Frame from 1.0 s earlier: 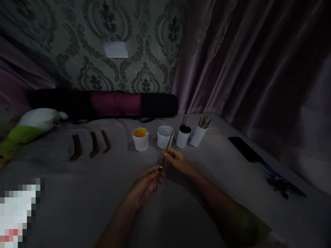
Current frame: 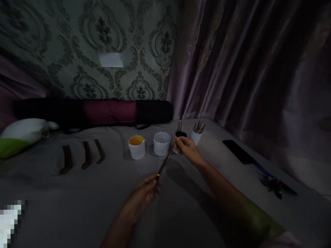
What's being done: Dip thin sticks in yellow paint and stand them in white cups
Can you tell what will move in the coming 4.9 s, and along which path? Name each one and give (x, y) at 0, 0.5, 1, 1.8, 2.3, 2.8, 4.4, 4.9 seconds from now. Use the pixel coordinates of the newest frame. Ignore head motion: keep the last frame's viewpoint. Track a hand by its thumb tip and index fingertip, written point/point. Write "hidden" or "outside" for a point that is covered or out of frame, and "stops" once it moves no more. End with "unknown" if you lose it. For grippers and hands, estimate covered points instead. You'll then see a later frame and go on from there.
thin gold paintbrush stick: (165, 161) (189, 133) (194, 120) (184, 127) (183, 128) (183, 128) (182, 129) hidden
left hand: (158, 181)/(159, 176) (144, 174)/(149, 171) (143, 173)/(147, 171) (143, 173)/(147, 171) (142, 173)/(147, 171) (143, 173)/(147, 171) (142, 173)/(146, 170) (137, 173)/(141, 171)
right hand: (177, 137)/(174, 142) (202, 112)/(199, 119) (204, 99)/(201, 104) (188, 114)/(185, 118) (185, 120)/(183, 124) (184, 122)/(183, 127) (183, 126)/(182, 129) (191, 122)/(188, 125)

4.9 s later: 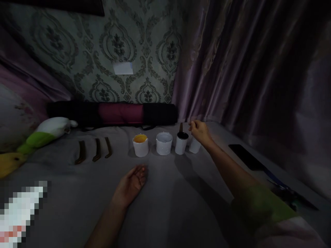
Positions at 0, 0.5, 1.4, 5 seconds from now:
left hand: (139, 168)/(142, 166) (140, 170)/(142, 167) (141, 171)/(142, 167) (116, 152)/(114, 151)
right hand: (192, 122)/(189, 125) (188, 139)/(182, 144) (167, 154)/(165, 160) (162, 157)/(160, 163)

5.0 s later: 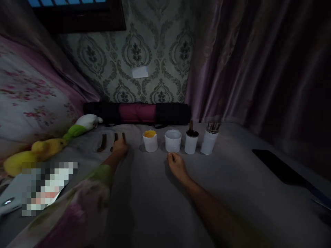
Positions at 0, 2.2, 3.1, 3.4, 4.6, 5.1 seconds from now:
thin gold paintbrush stick: hidden (132, 143) (138, 149) (138, 151) (141, 140) (149, 143)
left hand: (129, 145)/(128, 145) (136, 145)/(137, 143) (143, 153)/(144, 150) (144, 156)/(146, 152) (148, 158)/(151, 153) (149, 160)/(154, 155)

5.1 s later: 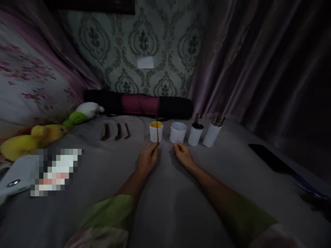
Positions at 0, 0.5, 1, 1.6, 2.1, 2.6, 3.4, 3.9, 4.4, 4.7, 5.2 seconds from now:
thin gold paintbrush stick: (157, 132) (166, 130) (174, 136) (173, 143) (174, 144) (180, 143) (184, 136) (180, 140) (180, 142) stops
left hand: (157, 148)/(162, 144) (159, 150)/(164, 146) (163, 153)/(168, 150) (163, 155)/(168, 153) (163, 156)/(168, 155) (164, 151)/(166, 149) (172, 153)/(174, 153) (177, 161)/(178, 157) (176, 163)/(177, 156) stops
right hand: (174, 144)/(172, 149) (175, 144)/(172, 148) (174, 145)/(171, 145) (174, 147)/(171, 144) (173, 144)/(171, 146) (178, 143)/(175, 144) (181, 141)/(178, 143) (177, 145)/(175, 147) (178, 144)/(175, 145) (186, 132)/(183, 134) (192, 125)/(189, 129)

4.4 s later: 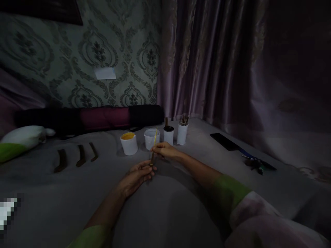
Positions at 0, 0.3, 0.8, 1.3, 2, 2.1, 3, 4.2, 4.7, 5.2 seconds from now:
thin gold paintbrush stick: (154, 147) (155, 149) (157, 147) (156, 146) (170, 128) (172, 125) (176, 115) (170, 122) stops
left hand: (154, 169)/(154, 162) (153, 168)/(154, 163) (152, 169)/(154, 163) (150, 167)/(152, 163) (140, 162)/(142, 159) stops
right hand: (153, 149)/(150, 152) (158, 136)/(155, 139) (162, 129)/(161, 133) (162, 127)/(162, 132) (178, 110)/(176, 115) (180, 107)/(179, 112) (184, 97)/(181, 102) (171, 113)/(170, 117) (170, 116)/(169, 120) (170, 116)/(169, 121)

